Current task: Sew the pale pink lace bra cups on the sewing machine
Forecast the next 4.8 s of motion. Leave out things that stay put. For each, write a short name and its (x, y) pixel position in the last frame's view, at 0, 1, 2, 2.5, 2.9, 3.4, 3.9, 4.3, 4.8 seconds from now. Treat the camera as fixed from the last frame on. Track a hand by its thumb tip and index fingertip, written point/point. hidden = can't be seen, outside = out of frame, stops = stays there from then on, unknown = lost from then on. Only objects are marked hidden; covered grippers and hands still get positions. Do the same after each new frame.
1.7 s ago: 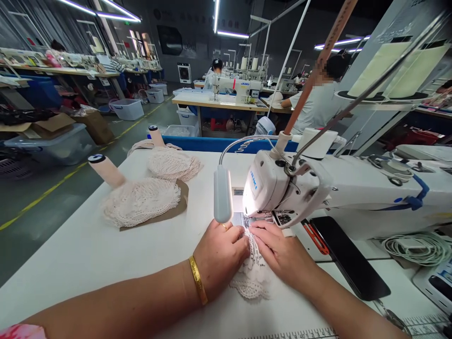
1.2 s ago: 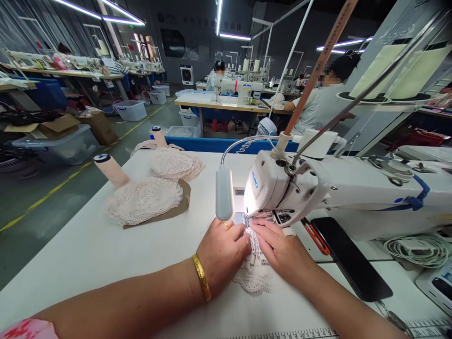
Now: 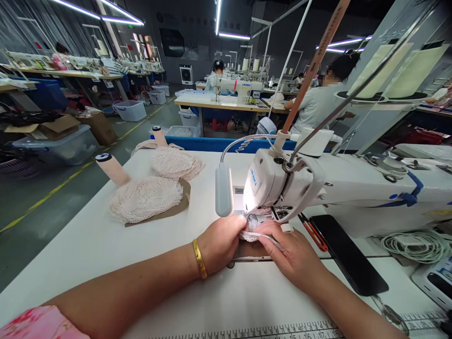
pale pink lace bra cup: (254, 231) (249, 232) (252, 226) (253, 223) (250, 229) (250, 222) (246, 219) (244, 212) (246, 240)
left hand: (236, 233)/(243, 238) (252, 241)/(247, 245) (249, 237)/(248, 244) (253, 232)/(248, 242) (238, 249)/(242, 256) (242, 240)/(247, 242) (240, 231)/(245, 236) (238, 225)/(241, 230) (246, 236)/(232, 239)
right hand: (263, 237)/(254, 237) (263, 232)/(256, 233) (262, 235)/(259, 237) (262, 232)/(252, 238) (266, 249)/(252, 254) (268, 241)/(251, 239) (270, 237)/(252, 234) (267, 234)/(250, 223) (266, 240)/(246, 233)

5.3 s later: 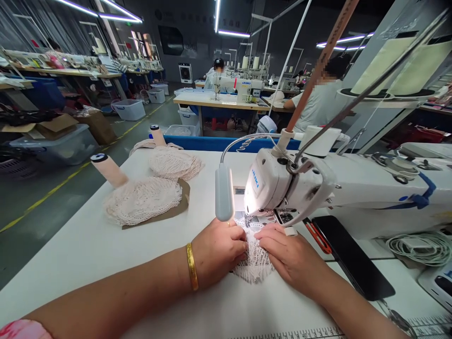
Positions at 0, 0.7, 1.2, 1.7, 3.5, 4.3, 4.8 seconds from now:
pale pink lace bra cup: (254, 253) (252, 238) (251, 229) (247, 221) (226, 276) (248, 281) (247, 281)
left hand: (246, 251)/(248, 252) (243, 233)/(245, 234) (247, 257)/(249, 262) (243, 238)/(247, 243) (219, 218)/(218, 226) (240, 237)/(251, 238) (247, 237)/(249, 243)
right hand: (272, 244)/(255, 246) (276, 236)/(259, 233) (268, 252)/(251, 254) (270, 242)/(251, 237) outside (260, 244)/(257, 251) (260, 245)/(259, 254)

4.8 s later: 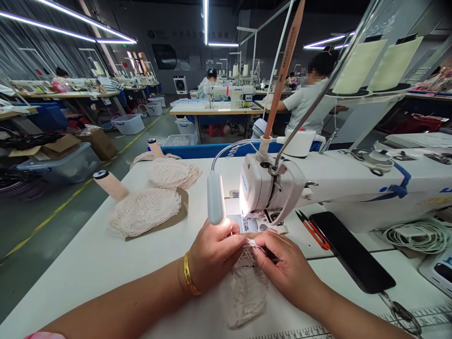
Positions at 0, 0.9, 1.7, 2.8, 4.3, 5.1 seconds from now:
pale pink lace bra cup: (246, 282) (285, 310) (253, 267) (258, 250) (252, 230) (246, 228)
left hand: (242, 239)/(245, 245) (255, 268)/(244, 272) (245, 244)/(244, 248) (250, 247)/(247, 242) (242, 245)/(247, 248) (240, 231)/(243, 235)
right hand: (257, 246)/(256, 255) (261, 257)/(266, 265) (258, 245)/(245, 246) (263, 235)/(250, 231) (259, 247)/(250, 250) (258, 237)/(249, 230)

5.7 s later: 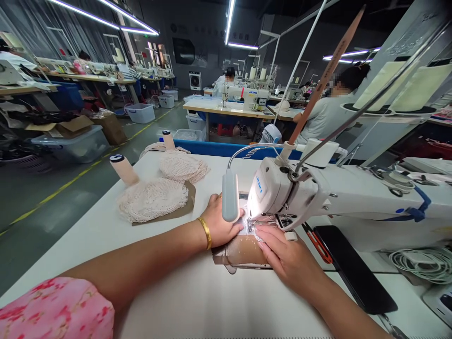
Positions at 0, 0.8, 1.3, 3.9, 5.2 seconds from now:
pale pink lace bra cup: (244, 220) (236, 229) (231, 228) (180, 169) (183, 167)
left hand: (241, 225)/(240, 218) (249, 252)/(248, 259) (247, 252)/(252, 258) (168, 157)/(162, 151) (176, 197)/(169, 204)
right hand: (264, 242)/(254, 231) (270, 246)/(256, 247) (269, 244)/(257, 245) (262, 245)/(252, 233) (263, 247)/(252, 236)

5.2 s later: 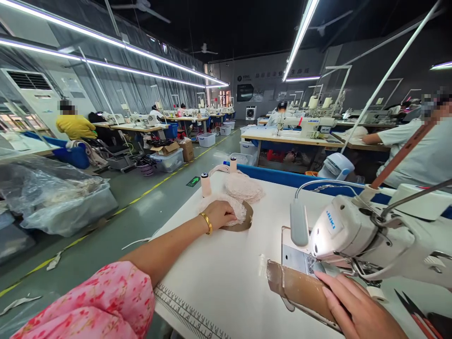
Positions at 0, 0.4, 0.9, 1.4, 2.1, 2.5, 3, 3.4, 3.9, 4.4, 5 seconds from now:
pale pink lace bra cup: (230, 210) (230, 211) (231, 212) (316, 307) (332, 320) (331, 327) (326, 316) (329, 316) (330, 313) (329, 311) (325, 321)
left hand: (240, 208)/(234, 212) (232, 212)/(233, 213) (229, 203)/(228, 202) (297, 275)/(295, 271) (329, 319)/(299, 296) (326, 305)/(308, 294) (313, 285)/(301, 290) (319, 290)/(314, 291) (320, 290)/(318, 289) (323, 291)/(322, 285) (310, 283)/(302, 286)
right hand: (331, 292)/(314, 275) (333, 295)/(315, 276) (336, 298)/(312, 279) (319, 322)/(300, 284) outside/(330, 315) (320, 289)/(323, 296) (323, 289)/(324, 294) (325, 288)/(327, 299) (327, 289)/(326, 297) (328, 291)/(326, 296) (322, 282)/(327, 296)

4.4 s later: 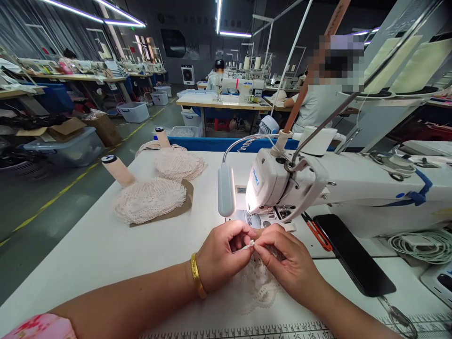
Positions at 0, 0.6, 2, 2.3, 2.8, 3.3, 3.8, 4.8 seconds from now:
pale pink lace bra cup: (254, 278) (255, 279) (256, 256) (257, 255) (259, 248) (254, 232) (251, 226) (254, 226)
left hand: (255, 249)/(254, 243) (247, 243)/(240, 250) (249, 239)/(250, 237) (249, 238)/(252, 234) (255, 259)/(249, 240) (240, 232)/(247, 238) (255, 238)/(244, 238) (247, 238)/(253, 242)
right hand: (258, 246)/(257, 252) (256, 237)/(259, 247) (264, 231)/(252, 225) (266, 228)/(253, 224) (267, 230)/(255, 224) (264, 236)/(258, 238) (265, 227)/(260, 231) (261, 237)/(260, 244)

